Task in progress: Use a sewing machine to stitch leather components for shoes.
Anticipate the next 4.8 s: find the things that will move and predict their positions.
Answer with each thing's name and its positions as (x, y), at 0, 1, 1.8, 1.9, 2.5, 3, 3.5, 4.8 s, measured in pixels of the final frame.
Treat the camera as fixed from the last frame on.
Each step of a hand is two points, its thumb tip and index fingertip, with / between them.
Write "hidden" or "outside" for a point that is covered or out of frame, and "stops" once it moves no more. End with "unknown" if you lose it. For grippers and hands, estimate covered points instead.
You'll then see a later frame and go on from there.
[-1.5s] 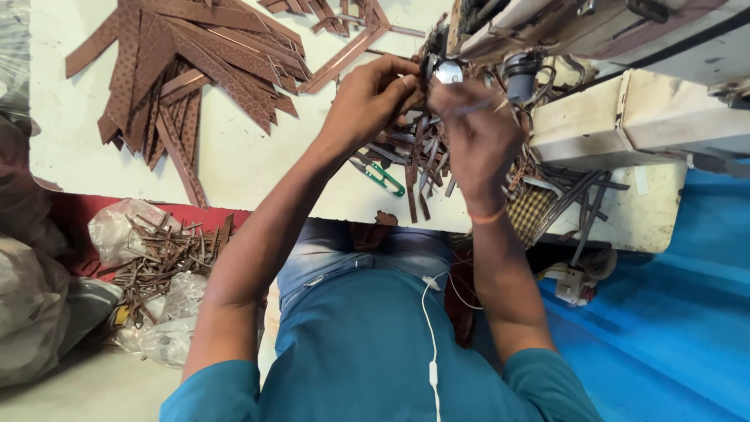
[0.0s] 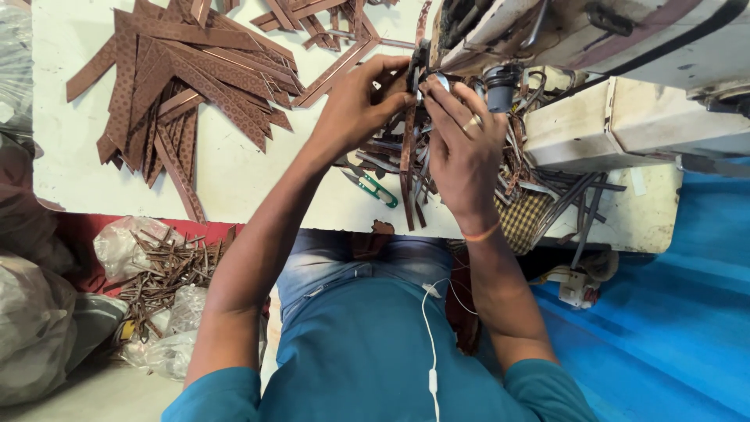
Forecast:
green thread snips: (375, 188) (365, 177) (388, 130) (393, 130) (375, 173) (382, 191) (383, 196) (384, 178)
brown V-shaped leather strap: (411, 123) (431, 123) (434, 125) (436, 124) (431, 126) (404, 98) (391, 64) (375, 51)
left hand: (412, 98)/(409, 59) (391, 100)/(382, 70) (362, 103)/(363, 87) (358, 105)/(360, 88) (389, 44)/(381, 65) (400, 119)/(398, 95) (402, 111)/(398, 86) (374, 62)/(384, 74)
right hand: (435, 123)/(429, 100) (369, 194)/(373, 174) (396, 141)/(381, 150) (400, 145)/(384, 152) (375, 183)/(377, 186) (368, 192)/(371, 177) (366, 193)/(374, 178) unknown

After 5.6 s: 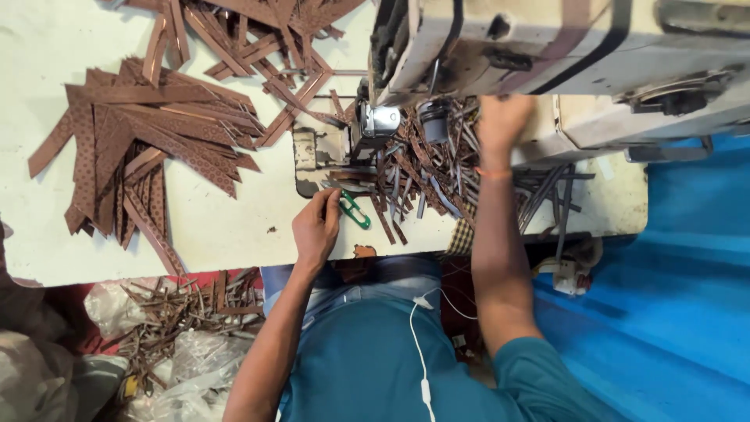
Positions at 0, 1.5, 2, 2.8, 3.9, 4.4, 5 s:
thin gray strip: hidden (342, 226) (339, 225) (353, 240) (345, 248) (343, 243) (351, 242)
left hand: (336, 194)/(335, 190) (340, 216)/(345, 209) (332, 211)/(339, 219) (345, 223)/(352, 229) (333, 214)/(345, 227) (329, 210)/(340, 222) (334, 212)/(342, 220)
right hand: (484, 89)/(489, 89) (357, 243)/(347, 241) (366, 249)/(356, 246) (365, 246)/(355, 244) (357, 267)/(345, 252) (358, 269)/(342, 246) (354, 249)/(353, 246)

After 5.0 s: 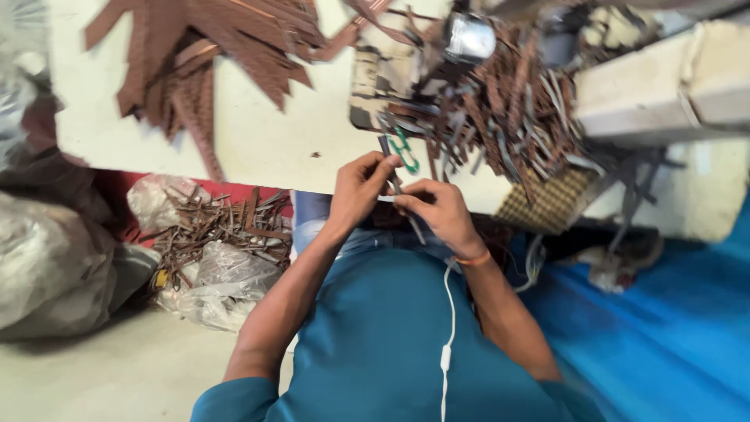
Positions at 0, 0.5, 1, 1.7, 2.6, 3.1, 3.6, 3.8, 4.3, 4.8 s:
thin gray strip: (398, 191) (411, 185) (415, 172) (385, 162) (431, 179) (414, 148) (415, 150) (414, 152) (405, 161) (409, 172)
brown V-shaped leather strap: hidden hidden hidden hidden outside (440, 208) (460, 214) (458, 216) (449, 189) (450, 182)
left hand: (388, 156)/(393, 167) (154, 20)/(132, 12) (162, 25)/(145, 11) (387, 192)/(388, 184) outside (383, 177)/(392, 173) (409, 179)/(414, 170) (409, 178)/(415, 170) (400, 161)/(405, 156) (400, 152)/(405, 145)
right hand: (401, 199)/(399, 197) (410, 196)/(407, 194) (415, 191)/(411, 190) (401, 199)/(391, 174) (433, 181)/(431, 172) (418, 179)/(408, 177) (419, 190)/(414, 175) (420, 188)/(413, 176) (414, 187)/(409, 176) (413, 193)/(407, 184)

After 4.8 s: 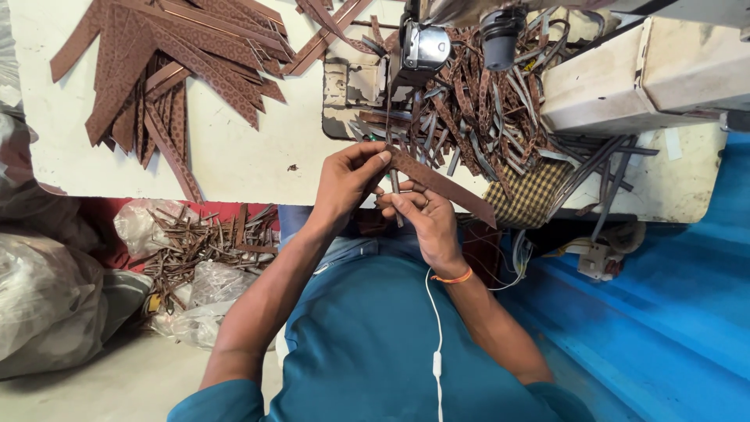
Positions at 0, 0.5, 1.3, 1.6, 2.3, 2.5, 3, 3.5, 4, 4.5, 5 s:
thin gray strip: (394, 176) (395, 183) (415, 156) (407, 160) (396, 188) (396, 189) (418, 164) (421, 160) stops
brown V-shaped leather strap: (436, 183) (431, 185) (426, 212) (419, 202) (411, 184) (411, 184) (430, 214) stops
left hand: (383, 156)/(388, 149) (389, 163)/(390, 154) (403, 197)/(409, 192) (396, 186)/(402, 174) (387, 171)/(390, 152) (387, 170)/(389, 150) (404, 191)/(409, 166) (408, 202)/(413, 189) (408, 204)/(412, 196) (413, 207)/(414, 197) (415, 209)/(410, 193)
right hand: (399, 196)/(393, 188) (401, 211)/(402, 199) (416, 180)/(413, 171) (415, 189)/(411, 178) (408, 228)/(399, 221) (404, 231)/(398, 224) (422, 197)/(418, 188) (424, 178)/(422, 169) (424, 177)/(423, 168) (421, 175)/(426, 167) (422, 171)/(426, 165)

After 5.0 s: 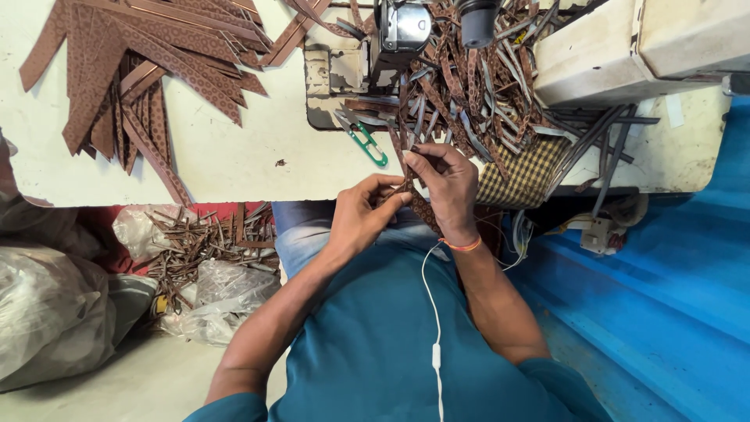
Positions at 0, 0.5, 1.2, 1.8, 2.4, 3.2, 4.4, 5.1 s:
thin gray strip: (410, 143) (405, 158) (412, 151) (392, 148) hidden hidden hidden hidden
brown V-shaped leather strap: (420, 205) (396, 184) (394, 189) (391, 172) (400, 69) (386, 55) (387, 55) (381, 43)
left hand: (406, 198)/(401, 181) (394, 185)/(379, 159) (400, 194)/(387, 167) (388, 174)/(375, 144) (384, 48)/(365, 29) (376, 41)/(376, 23) (379, 50)/(366, 17) (379, 52)/(361, 31)
right hand: (411, 158)/(416, 151) (407, 183)/(410, 175) (400, 170)/(400, 170) (403, 175)/(408, 146) (391, 91)/(397, 51) (393, 67)/(383, 47) (369, 88)/(390, 61) (390, 60)/(392, 45)

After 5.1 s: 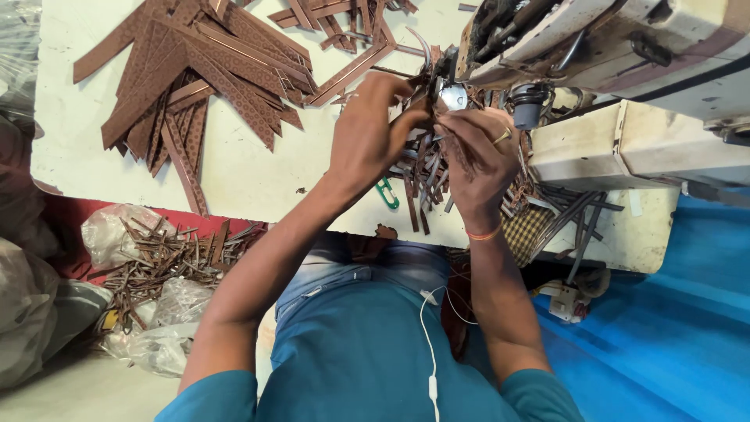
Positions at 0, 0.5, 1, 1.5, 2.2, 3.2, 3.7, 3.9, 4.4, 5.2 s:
green thread snips: (386, 192) (386, 192) (386, 192) (386, 192) (386, 192) (393, 204) (386, 184) (398, 181) (400, 115) (380, 176)
brown V-shaped leather strap: (431, 111) (432, 110) (436, 101) (432, 114) (436, 143) (440, 144) (436, 141) (437, 139) (436, 131) (432, 106)
left hand: (423, 116)/(411, 97) (425, 104)/(417, 92) (428, 104)/(420, 80) (426, 106)/(421, 73) (427, 135)/(420, 101) (427, 134)/(415, 98) (401, 115)/(397, 89) (398, 90)/(398, 84) (375, 94)/(370, 87) (412, 105)/(424, 98)
right hand: (440, 126)/(446, 116) (435, 140)/(426, 129) (445, 130)/(443, 109) (451, 129)/(444, 102) (482, 193)/(482, 179) (383, 202)/(394, 186) (398, 189)/(398, 183) (411, 188)/(397, 187) (406, 133)/(386, 143) (376, 185)/(379, 182)

